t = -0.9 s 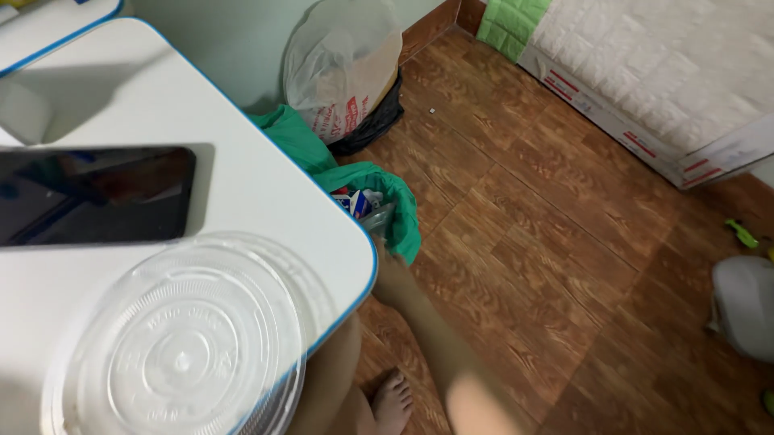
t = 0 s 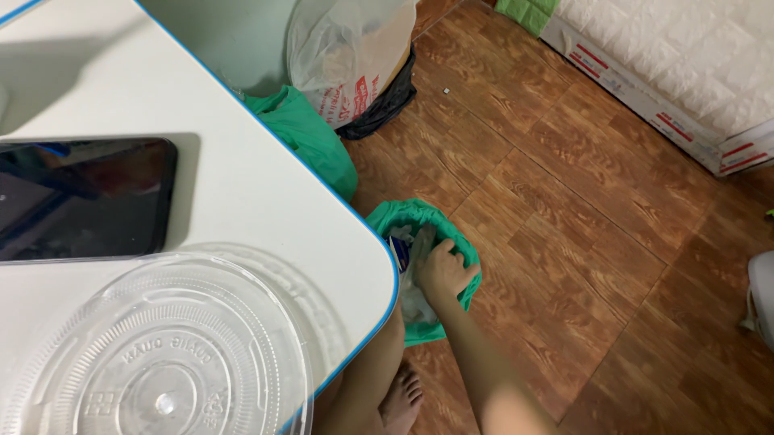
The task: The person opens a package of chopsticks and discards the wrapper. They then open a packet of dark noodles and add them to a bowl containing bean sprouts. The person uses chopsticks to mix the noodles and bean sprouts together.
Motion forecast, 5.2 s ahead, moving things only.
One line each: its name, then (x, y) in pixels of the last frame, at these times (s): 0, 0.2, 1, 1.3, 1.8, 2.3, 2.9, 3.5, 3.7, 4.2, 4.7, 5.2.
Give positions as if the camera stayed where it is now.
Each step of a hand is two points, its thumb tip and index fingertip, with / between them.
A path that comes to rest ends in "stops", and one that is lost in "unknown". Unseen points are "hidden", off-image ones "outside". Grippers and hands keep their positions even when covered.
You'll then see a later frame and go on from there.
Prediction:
trash bin with green liner: (421, 272) (408, 292) stops
translucent plastic food pouch: (421, 254) (420, 250) (493, 270) outside hidden hidden hidden hidden hidden hidden hidden hidden
left hand: (395, 286)/(389, 282) (391, 287)/(379, 275) (467, 343)/(433, 274) outside/(355, 312) unknown
right hand: (422, 246)/(441, 253) (423, 237)/(443, 247) (514, 258)/(551, 212) outside/(593, 298) unknown

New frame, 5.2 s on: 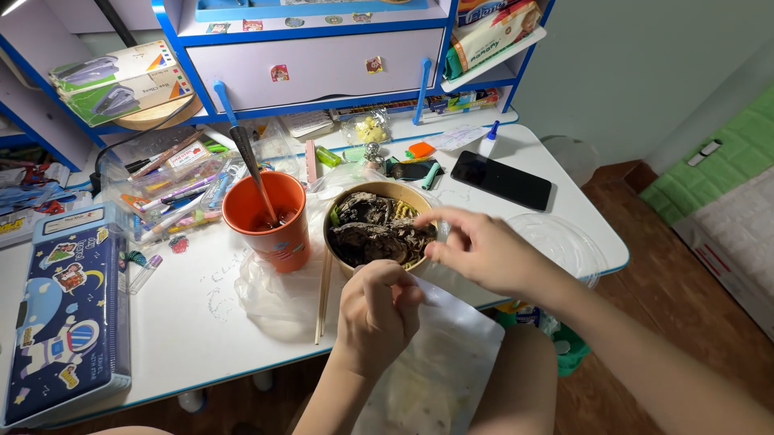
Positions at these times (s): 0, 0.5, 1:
translucent plastic food pouch: (433, 362) (417, 368) (408, 371)
left hand: (419, 279)/(399, 276) (426, 275)/(393, 264) (436, 289)/(404, 272)
right hand: (434, 254)/(423, 232) (429, 304)/(419, 288) (434, 322)/(428, 313)

